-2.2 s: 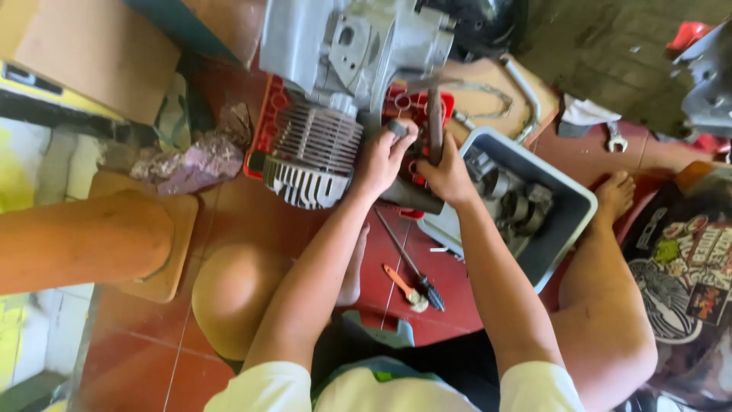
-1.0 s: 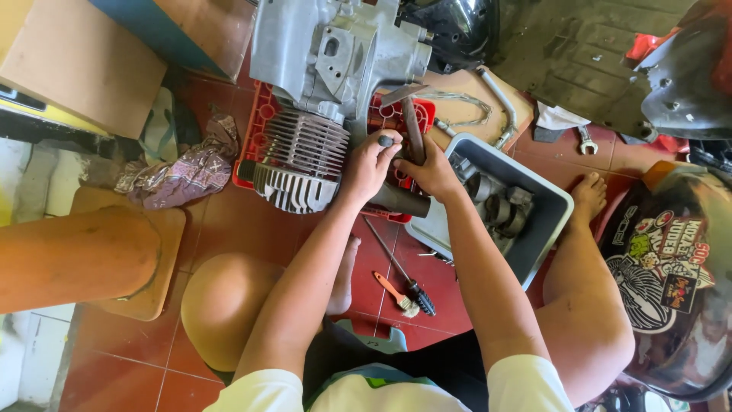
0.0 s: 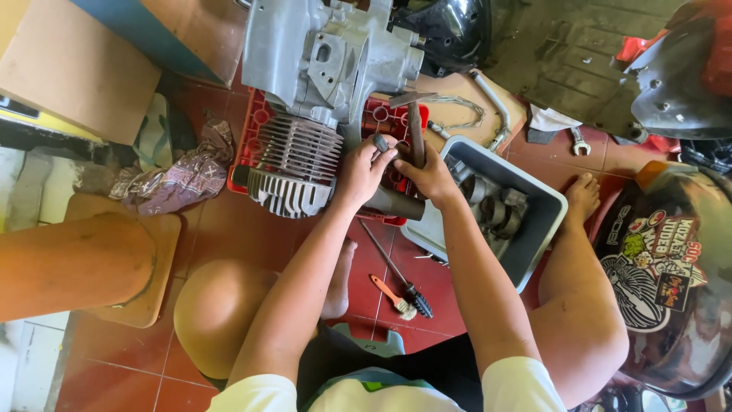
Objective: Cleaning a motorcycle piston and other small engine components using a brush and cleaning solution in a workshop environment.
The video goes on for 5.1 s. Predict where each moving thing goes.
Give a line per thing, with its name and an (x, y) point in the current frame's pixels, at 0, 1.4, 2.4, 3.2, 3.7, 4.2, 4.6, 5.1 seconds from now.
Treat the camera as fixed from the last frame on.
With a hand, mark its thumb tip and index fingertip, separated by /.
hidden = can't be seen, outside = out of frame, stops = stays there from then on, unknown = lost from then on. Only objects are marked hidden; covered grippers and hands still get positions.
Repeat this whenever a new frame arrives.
hammer with brown handle: (415, 129) (432, 124) (437, 160) (421, 141) (421, 143) (422, 135) (424, 98) (410, 134)
short dark metal punch: (381, 144) (387, 145) (399, 144) (393, 136) (398, 138) (395, 136) stops
right hand: (387, 162)/(404, 154) (413, 152)/(422, 148) (449, 188)/(456, 172) (434, 173)/(446, 151) (439, 172)/(450, 148) (440, 172)/(446, 136) (446, 145)/(454, 96) (429, 167)/(431, 130)

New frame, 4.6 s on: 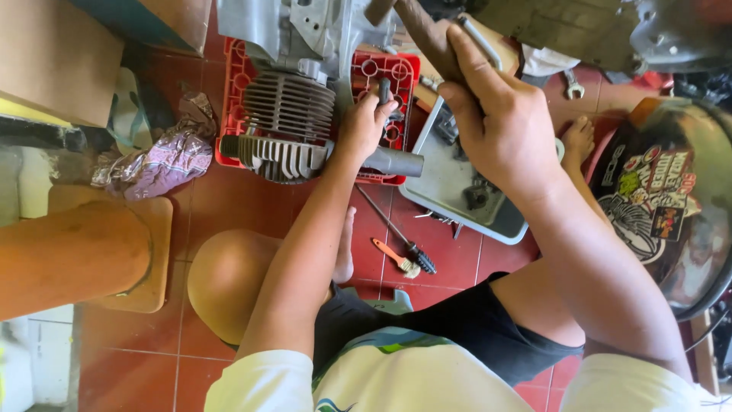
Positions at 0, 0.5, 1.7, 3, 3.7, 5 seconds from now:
hammer with brown handle: (423, 34) (410, 82) (442, 45) (462, 112) (427, 238) (443, 234)
short dark metal punch: (384, 93) (384, 91) (381, 93) (368, 92) (389, 222) hidden
silver motorcycle piston: (392, 116) (392, 116) (392, 116) (392, 116) (392, 116) (411, 112)
left hand: (393, 101)/(389, 101) (393, 100)/(389, 99) (392, 103)/(388, 103) (384, 95)/(383, 92) (398, 226)/(365, 202) (405, 215)/(405, 207)
right hand: (449, 87)/(456, 29) (430, 116)/(429, 75) (440, 97)/(454, 43) (461, 138)/(462, 126) (430, 251)/(437, 243) (399, 123)/(421, 97)

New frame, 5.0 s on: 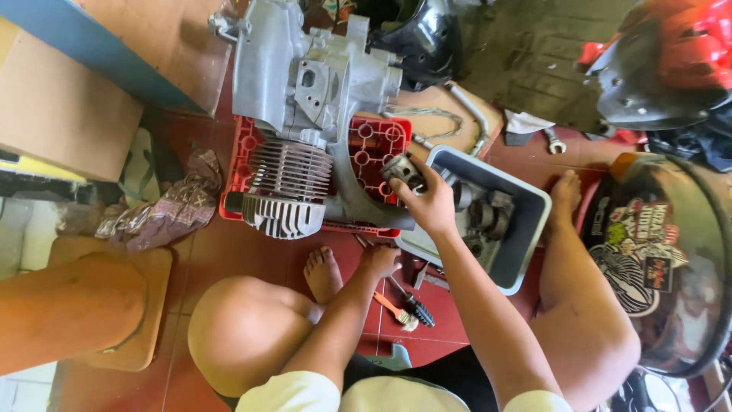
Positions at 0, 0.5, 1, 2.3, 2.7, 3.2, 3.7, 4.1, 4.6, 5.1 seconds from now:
silver motorcycle piston: (403, 175) (454, 242) (423, 237) (333, 214) (337, 211) (319, 229) (259, 282) (224, 270) (286, 266) (404, 262)
long black-handled screwdriver: (403, 293) (403, 293) (403, 293) (403, 293) (403, 293) (387, 280) (378, 284) (432, 305) (435, 328) (492, 294)
left hand: (401, 266)/(401, 257) (447, 268)/(439, 257) (433, 252)/(424, 187) (306, 200)/(322, 170) (306, 196)/(324, 166) (280, 190)/(336, 177) (199, 215)/(286, 223) (152, 218)/(236, 237) (212, 219)/(309, 228) (383, 223)/(416, 218)
right hand: (392, 184)/(412, 161) (479, 246)/(463, 217) (474, 227)/(414, 212) (397, 267)/(397, 265) (388, 283)/(395, 276) (382, 279)/(384, 279) (378, 298)/(381, 286) (460, 350)/(437, 307) (474, 375)/(456, 341) (522, 330)/(506, 297)

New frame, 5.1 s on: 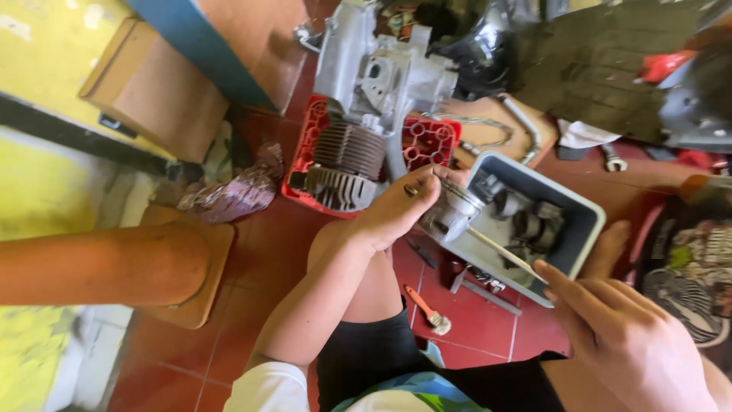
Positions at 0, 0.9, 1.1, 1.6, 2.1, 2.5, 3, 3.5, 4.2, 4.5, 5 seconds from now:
silver motorcycle piston: (451, 211) (514, 241) (513, 248) (500, 229) (387, 166) (401, 153) (425, 163) (432, 173) (465, 191) (439, 167) (428, 160)
long black-handled screwdriver: (532, 271) hidden hidden hidden (564, 235) (559, 239) (519, 247) (522, 253) (549, 268) (550, 258) (526, 263)
left hand: (435, 178)/(463, 187) (533, 297)/(528, 201) (531, 298)/(532, 212) (509, 282)/(507, 192) (341, 144)/(412, 143) (357, 137)/(416, 129) (386, 145)/(419, 140) (412, 154)/(429, 142) (461, 174)/(449, 152) (414, 140)/(436, 139) (391, 134)/(430, 128)
right hand: (559, 300)/(545, 264) (519, 247)/(510, 237) (515, 248)/(512, 239) (513, 254)/(522, 261) (578, 269)/(572, 246) (575, 282)/(573, 234) (556, 295)/(537, 250) (569, 302)/(546, 257) (576, 306)/(553, 259) (584, 304)/(564, 254) (543, 305)/(532, 247)

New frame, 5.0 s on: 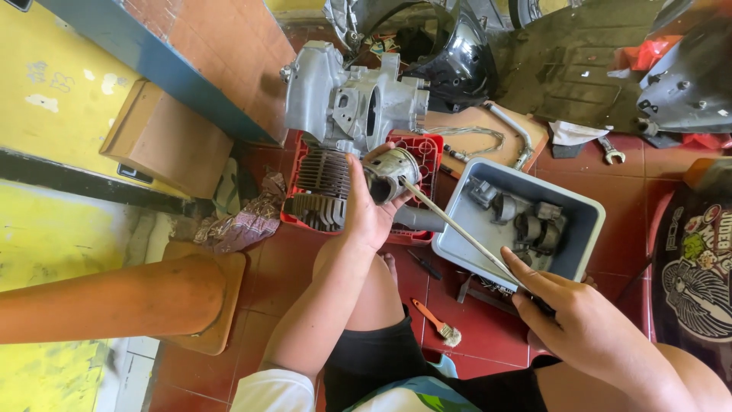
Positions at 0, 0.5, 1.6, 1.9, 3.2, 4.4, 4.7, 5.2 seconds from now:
silver motorcycle piston: (391, 175) (391, 172) (446, 140) (435, 129) (459, 177) (423, 183) stops
long black-handled screwdriver: (498, 263) (518, 310) (655, 300) (542, 234) (598, 207) (596, 167) (524, 165) (481, 151)
left hand: (351, 156)/(390, 146) (352, 152)/(391, 144) (419, 101)/(460, 114) (395, 95)/(445, 103) (472, 203)/(464, 164) (425, 201)/(430, 170) (426, 197)/(426, 165) (409, 189)/(419, 168)
right hand: (518, 303)/(503, 247) (619, 408)/(568, 374) outside (608, 325)/(586, 250) (673, 215)/(638, 179) (666, 153)/(640, 135) (544, 157)/(545, 144) (481, 137)/(486, 135)

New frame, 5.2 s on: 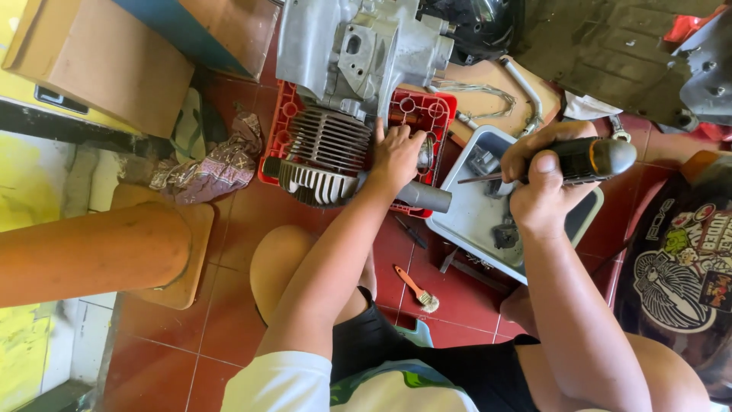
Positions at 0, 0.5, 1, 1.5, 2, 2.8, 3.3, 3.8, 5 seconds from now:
long black-handled screwdriver: (535, 168) (496, 141) (469, 135) (459, 136) (450, 157) (435, 176) (439, 189) (445, 182) (456, 168)
left hand: (408, 163)/(422, 140) (415, 174)/(417, 140) (418, 171)/(414, 134) (417, 170)/(409, 134) (416, 167)/(411, 134) (409, 158)/(406, 143) (409, 162)/(406, 144) (414, 171)/(411, 130) (409, 170)/(409, 141)
right hand: (545, 156)/(540, 144) (519, 138)/(502, 126) (476, 138)/(469, 124) (455, 141)/(452, 125) (428, 172)/(439, 146) (398, 203)/(411, 167) (411, 209)/(421, 178) (422, 194)/(431, 168) (431, 177)/(435, 151)

